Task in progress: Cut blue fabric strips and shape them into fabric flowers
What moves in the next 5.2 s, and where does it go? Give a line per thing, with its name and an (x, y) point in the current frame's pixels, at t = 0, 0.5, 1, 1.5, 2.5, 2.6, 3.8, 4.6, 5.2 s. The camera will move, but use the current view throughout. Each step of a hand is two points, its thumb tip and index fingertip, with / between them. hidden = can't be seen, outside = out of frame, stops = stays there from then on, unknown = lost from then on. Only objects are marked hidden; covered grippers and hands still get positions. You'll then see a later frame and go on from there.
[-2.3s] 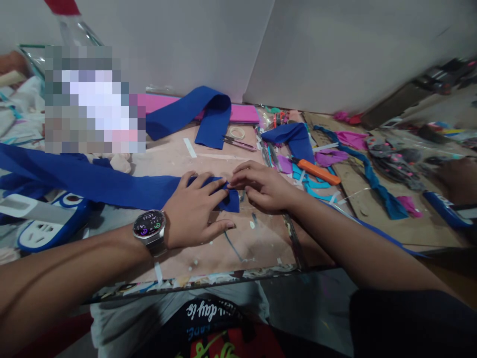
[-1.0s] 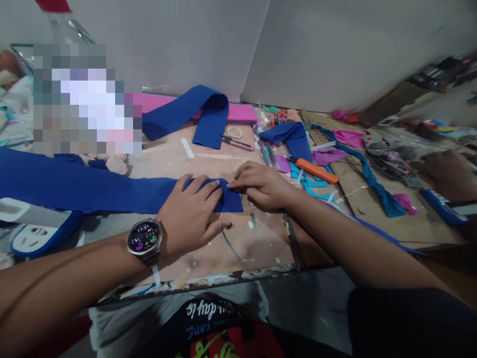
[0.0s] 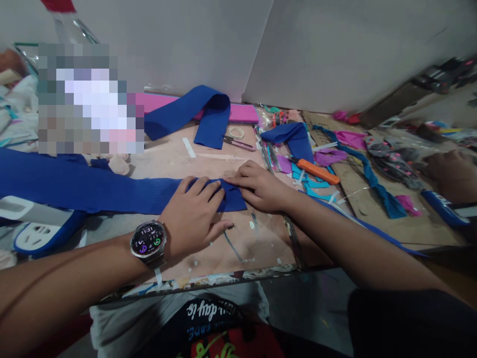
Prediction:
right hand: (239, 188)/(219, 181) (243, 185)/(232, 190) (246, 191)/(228, 195) (248, 192)/(234, 197) (246, 188)/(233, 193) (246, 188)/(233, 192) (244, 188)/(226, 190) (250, 185)/(235, 187) (238, 189)/(231, 184)

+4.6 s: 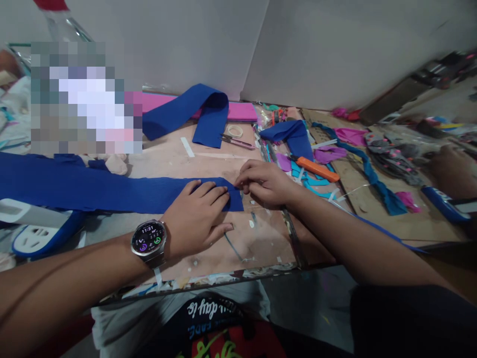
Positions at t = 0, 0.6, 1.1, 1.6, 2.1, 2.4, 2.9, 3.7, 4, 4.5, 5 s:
left hand: (234, 224)/(231, 197) (234, 224)/(231, 196) (234, 224)/(230, 197) (234, 224)/(229, 198) (232, 222)/(228, 199) (232, 221)/(227, 198) (231, 215)/(225, 198) stops
right hand: (250, 184)/(235, 186) (237, 188)/(230, 183) (242, 186)/(229, 188) (243, 187)/(227, 189) (242, 191)/(225, 191) (242, 191)/(224, 191) (243, 190)/(230, 195) stops

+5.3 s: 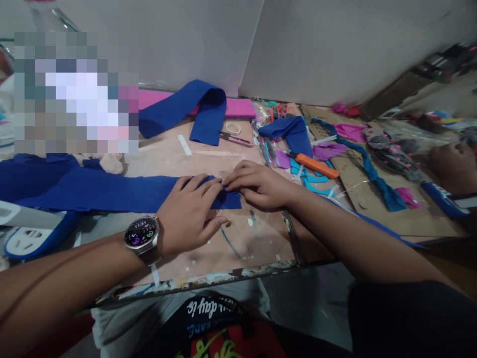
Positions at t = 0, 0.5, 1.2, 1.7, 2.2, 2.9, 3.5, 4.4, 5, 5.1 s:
right hand: (242, 189)/(226, 194) (248, 188)/(237, 201) (250, 188)/(240, 199) (245, 187)/(228, 196) (246, 188)/(228, 196) (246, 188)/(224, 193) (244, 187)/(224, 191) (253, 185)/(241, 194) (239, 188)/(229, 191) (239, 188)/(230, 193)

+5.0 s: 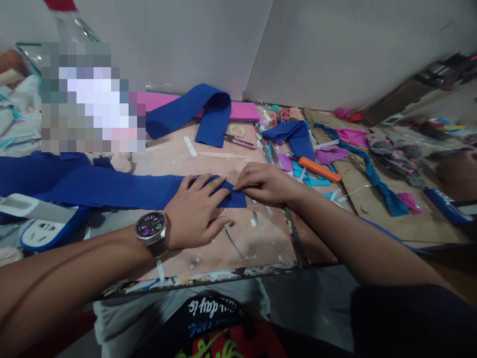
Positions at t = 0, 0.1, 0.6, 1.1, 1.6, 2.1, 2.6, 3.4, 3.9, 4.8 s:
long blue fabric strip: (121, 190) (121, 191) (110, 193) (78, 193) (79, 191) (74, 188) (88, 188) (89, 185) (84, 185) (83, 187)
left hand: (229, 218)/(230, 194) (229, 218)/(230, 194) (227, 195)/(231, 186) (228, 181)/(227, 183) (221, 179)/(218, 186) (215, 178)/(217, 181) (224, 180)/(224, 181) (233, 163)/(232, 167) (226, 172)/(220, 181) (222, 188)/(222, 195)
right hand: (243, 189)/(233, 192) (243, 189)/(234, 194) (247, 192)/(235, 200) (234, 188)/(232, 179) (227, 186)/(219, 179) (220, 193)/(214, 168) (221, 201)/(214, 178) (223, 194)/(223, 172) (228, 185)/(228, 163) (228, 193)/(221, 190)

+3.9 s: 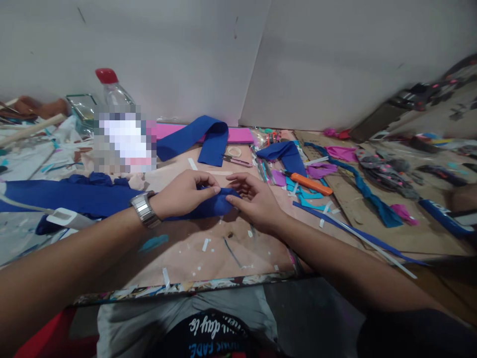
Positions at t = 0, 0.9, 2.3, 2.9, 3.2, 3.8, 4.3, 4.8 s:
long blue fabric strip: (112, 200) (112, 201) (115, 203) (116, 202) (118, 202) (124, 204) stops
left hand: (223, 188)/(218, 196) (219, 202)/(220, 207) (222, 203)/(220, 204) (222, 205)/(220, 204) (220, 206)/(220, 206) (218, 206)/(219, 209) (218, 209)/(217, 216) (213, 211)/(217, 216)
right hand: (225, 199)/(225, 180) (225, 206)/(219, 203) (225, 201)/(223, 203) (225, 202)/(224, 205) (226, 202)/(224, 206) (225, 202)/(225, 204) (222, 208)/(221, 205) (222, 212)/(218, 212)

